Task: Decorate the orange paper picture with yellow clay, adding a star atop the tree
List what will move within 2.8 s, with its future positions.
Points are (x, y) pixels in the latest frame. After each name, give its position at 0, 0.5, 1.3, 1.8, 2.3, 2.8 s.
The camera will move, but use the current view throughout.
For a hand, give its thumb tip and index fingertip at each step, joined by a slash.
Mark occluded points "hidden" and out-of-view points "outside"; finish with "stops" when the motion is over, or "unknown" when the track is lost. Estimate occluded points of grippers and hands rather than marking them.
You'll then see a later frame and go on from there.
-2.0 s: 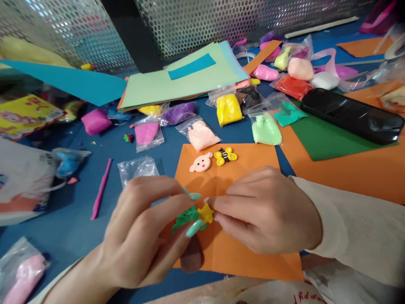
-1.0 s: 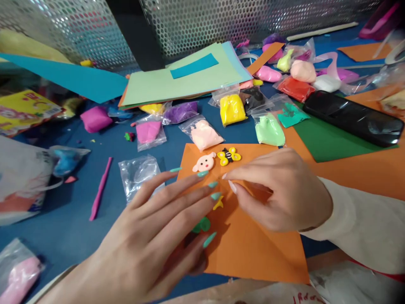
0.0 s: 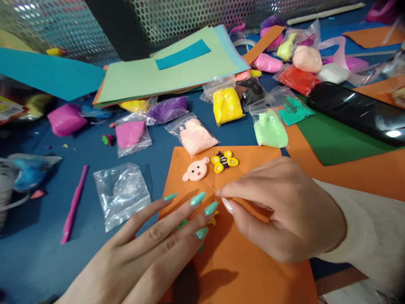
left hand: (180, 294)/(210, 236) (192, 294)/(213, 236) unknown

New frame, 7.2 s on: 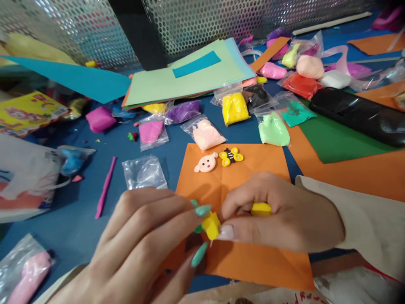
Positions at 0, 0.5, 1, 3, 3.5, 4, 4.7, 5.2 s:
yellow clay star: (211, 225) (217, 214) (223, 215) (213, 213) (211, 230) (214, 230) (225, 198) (223, 195)
small lump of yellow clay: (261, 209) (259, 208) (258, 207) (255, 203) (254, 216) hidden hidden (270, 179)
right hand: (216, 233)/(228, 248) (229, 223)/(243, 240) (221, 232)/(243, 239) (208, 229)/(222, 250) (204, 257)/(217, 269) (228, 216)/(218, 218) (247, 188)/(239, 192) (247, 174)/(231, 178)

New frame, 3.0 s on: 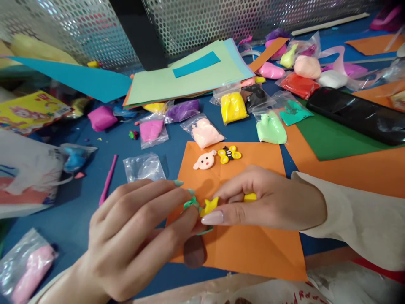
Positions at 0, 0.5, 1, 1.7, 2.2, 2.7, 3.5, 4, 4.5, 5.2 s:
yellow clay star: (210, 207) (208, 224) (211, 223) (223, 194) (221, 191) (219, 189) (218, 192) (217, 193) (192, 195) (189, 191)
small lump of yellow clay: (250, 198) (249, 210) hidden hidden (265, 175) (264, 178) hidden hidden hidden hidden
right hand: (204, 222)/(218, 241) (200, 247)/(214, 259) (224, 210)/(216, 212) (244, 185)/(237, 189) (243, 171)/(228, 175) (245, 174)/(231, 179) (226, 193)/(240, 197) (229, 192)/(234, 201) (216, 211)/(237, 214) (223, 204)/(237, 211)

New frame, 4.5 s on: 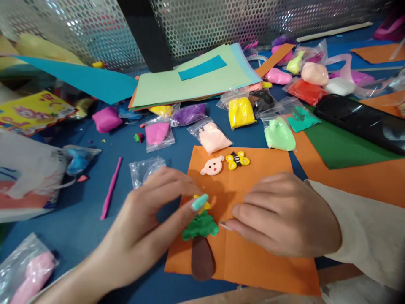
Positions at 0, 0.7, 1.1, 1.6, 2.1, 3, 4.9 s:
left hand: (200, 203)/(208, 208) (192, 191)/(199, 185) (194, 189)/(196, 191) (195, 191)/(201, 190) (175, 207)/(201, 188) (202, 280)/(212, 209) (182, 265)/(188, 200)
right hand: (227, 220)/(247, 223) (233, 213)/(247, 219) (234, 213)/(246, 221) (232, 214)/(245, 220) (236, 210)/(245, 217) (235, 213)/(249, 220) (236, 214)/(241, 216)

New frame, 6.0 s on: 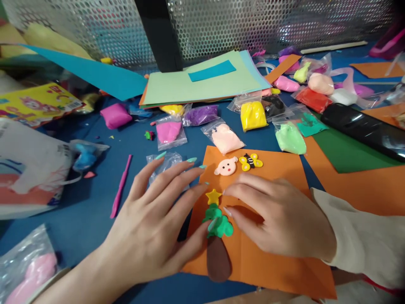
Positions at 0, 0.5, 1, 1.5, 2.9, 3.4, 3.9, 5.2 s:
small lump of yellow clay: hidden hidden hidden hidden (273, 219) (265, 219) (266, 211) hidden
left hand: (202, 218)/(208, 190) (206, 224)/(213, 188) (212, 223)/(208, 194) (223, 230)/(211, 204) unknown
right hand: (233, 203)/(230, 204) (214, 206)/(221, 190) (218, 201)/(219, 191) (219, 201)/(221, 194) (259, 214)/(230, 189) (249, 228)/(219, 173) (251, 219)/(219, 173) unknown

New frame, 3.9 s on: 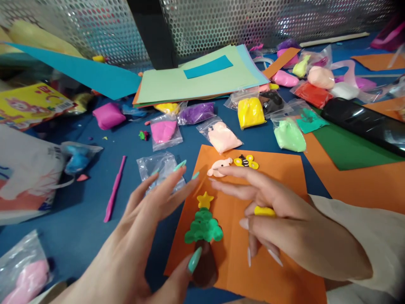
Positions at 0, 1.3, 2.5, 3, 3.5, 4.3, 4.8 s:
small lump of yellow clay: (265, 212) hidden (277, 207) outside outside outside outside

